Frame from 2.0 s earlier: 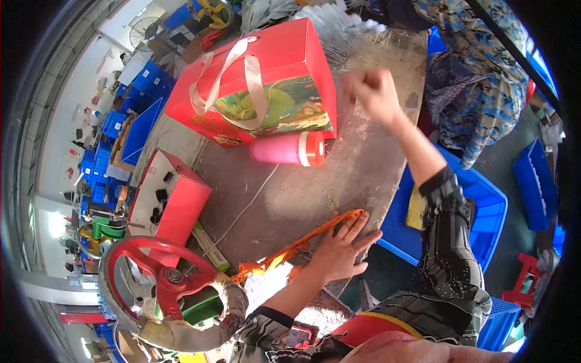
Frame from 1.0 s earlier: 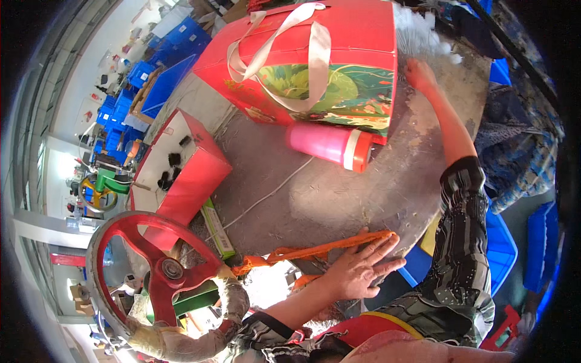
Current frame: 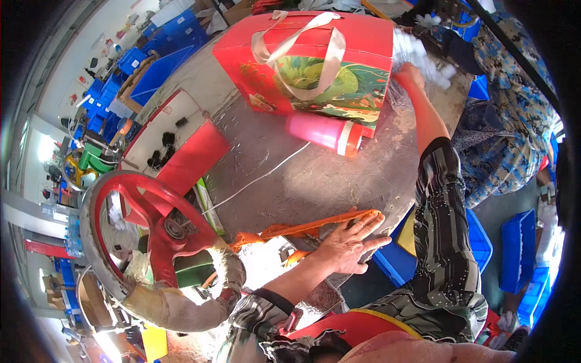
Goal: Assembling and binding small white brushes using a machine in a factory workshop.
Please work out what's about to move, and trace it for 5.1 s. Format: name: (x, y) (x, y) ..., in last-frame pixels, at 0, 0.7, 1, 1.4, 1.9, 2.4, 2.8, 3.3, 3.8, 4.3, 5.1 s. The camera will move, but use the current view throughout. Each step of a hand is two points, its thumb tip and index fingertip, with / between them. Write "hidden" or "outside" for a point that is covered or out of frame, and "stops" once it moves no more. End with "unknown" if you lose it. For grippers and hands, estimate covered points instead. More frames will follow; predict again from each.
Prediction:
bundle of white wire-stemmed brushes: (409, 56) (384, 14) (417, 18) (488, 15) outside outside outside outside outside outside outside
right hand: (397, 74)/(402, 69) (391, 34)/(394, 37) (412, 16)/(416, 20) (460, 22)/(461, 25) (356, 356)/(363, 351) outside outside outside (204, 360)/(204, 358) (207, 359)/(202, 353) (196, 360)/(190, 352)

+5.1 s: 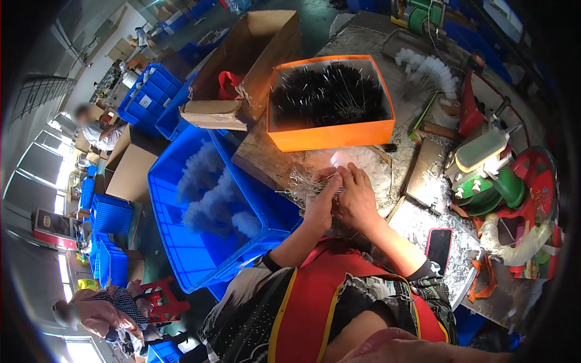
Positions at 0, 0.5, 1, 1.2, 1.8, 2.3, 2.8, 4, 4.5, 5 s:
bundle of white wire-stemmed brushes: (320, 184) (341, 191) (352, 197) (352, 189) (390, 189) (396, 183) (396, 182) (408, 179) stops
red handwheel wrapped with cloth: (525, 209) (525, 209) (525, 209) (525, 209) (524, 213) (526, 226) stops
left hand: (340, 180)/(335, 168) (366, 170)/(367, 162) (379, 183)/(380, 168) (370, 174)/(370, 169) (382, 171)/(392, 161) (395, 166)/(403, 158) (398, 162)/(406, 154) (408, 161)/(415, 147) (401, 156)/(407, 143) (403, 153)/(404, 139)
right hand: (335, 202)/(344, 192) (336, 158)/(342, 114) (363, 164)/(363, 153) (392, 176)/(391, 163) (502, 245)/(500, 244) (518, 236)/(511, 252) (515, 237)/(509, 248) (521, 237)/(515, 251) (525, 232)/(518, 248) (500, 241)/(495, 247)

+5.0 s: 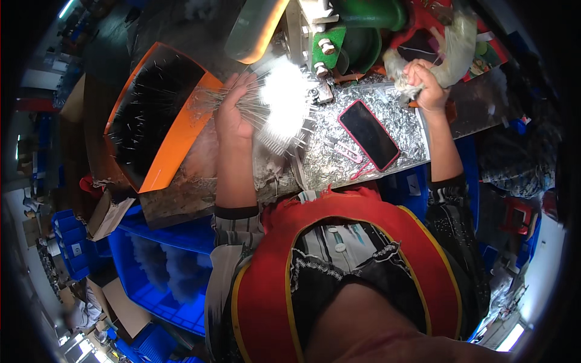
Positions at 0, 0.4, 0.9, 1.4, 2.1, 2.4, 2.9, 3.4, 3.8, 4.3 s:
bundle of white wire-stemmed brushes: (270, 104) (267, 104) (280, 119) (273, 109) (270, 107) (272, 104) (274, 101) (272, 99) (280, 112) (267, 105)
left hand: (244, 88)/(238, 74) (243, 88)/(234, 76) (270, 99)/(272, 92) (251, 93)/(249, 83) (248, 89)/(242, 83) (251, 83)/(244, 77) (248, 79)/(244, 77) (246, 75)/(243, 75) (264, 95)/(263, 84) (240, 94)/(239, 87)
right hand: (419, 69)/(418, 79) (439, 39)/(449, 61) (422, 62)/(424, 77) (431, 55)/(434, 68) (430, 58)/(435, 73) (441, 35)/(453, 59) (427, 60)/(429, 74) (438, 51)/(441, 66) (434, 52)/(441, 73) (428, 59)/(434, 77)

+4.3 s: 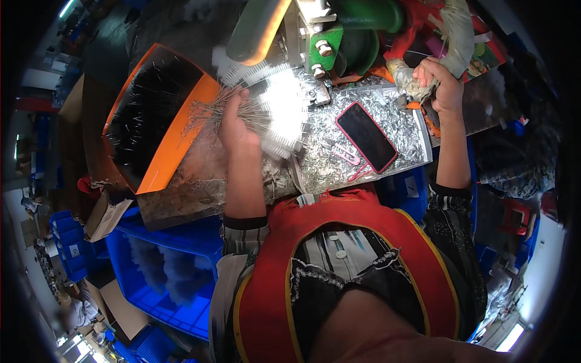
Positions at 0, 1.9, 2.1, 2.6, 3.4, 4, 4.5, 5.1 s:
left hand: (238, 96)/(237, 89) (249, 90)/(245, 85) (249, 88)/(245, 84) (255, 84)/(250, 80) (245, 86)/(239, 82) (246, 84)/(238, 80) (245, 85)/(239, 81) (241, 83)/(233, 81)
right hand: (426, 61)/(433, 79) (431, 54)/(436, 67) (437, 49)/(447, 70) (432, 55)/(436, 70) (426, 62)/(429, 77) (425, 67)/(426, 81) (431, 52)/(436, 65) (438, 41)/(446, 62)

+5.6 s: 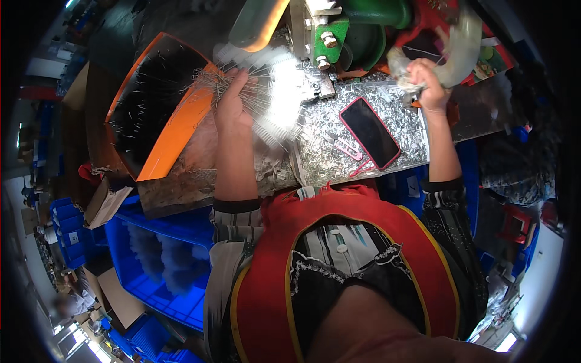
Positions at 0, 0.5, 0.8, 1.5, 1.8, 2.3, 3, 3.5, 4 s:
bundle of white wire-stemmed brushes: (260, 91) (265, 91) (267, 90) (264, 88) (263, 87) (267, 86) (277, 90) (267, 96) (269, 94)
left hand: (243, 74)/(236, 71) (251, 77)/(240, 70) (252, 75)/(241, 68) (245, 70)/(233, 68) (247, 68)/(234, 65) (261, 74)/(266, 77) (261, 84)/(261, 80) (248, 84)/(251, 79) (253, 77)/(254, 74)
right hand: (424, 63)/(423, 74) (439, 46)/(446, 64) (437, 53)/(439, 69) (441, 43)/(450, 63) (438, 53)/(441, 67) (418, 72)/(413, 63) (424, 68)/(420, 60) (436, 54)/(443, 74) (438, 47)/(447, 68)

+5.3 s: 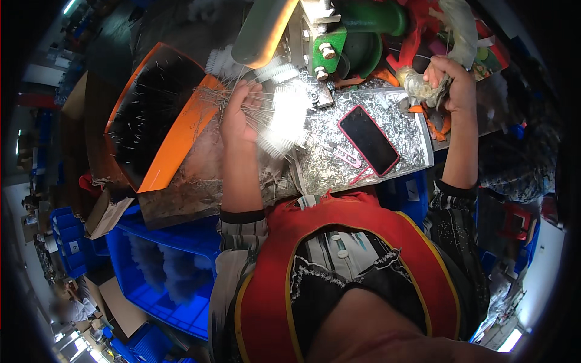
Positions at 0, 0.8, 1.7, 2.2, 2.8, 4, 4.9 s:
bundle of white wire-stemmed brushes: (263, 102) (261, 113) (260, 101) (264, 102) (263, 100) (270, 81) (272, 79)
left hand: (245, 88)/(245, 82) (244, 99)/(250, 96) (239, 85)/(234, 79) (247, 94)/(252, 87) (248, 100)/(246, 86) (269, 80)/(276, 76) (285, 71)/(292, 76)
right hand: (436, 57)/(441, 75) (415, 72)/(413, 79) (439, 49)/(445, 67) (416, 71)/(416, 80) (434, 53)/(444, 74) (423, 75)/(419, 67) (424, 65)/(416, 65)

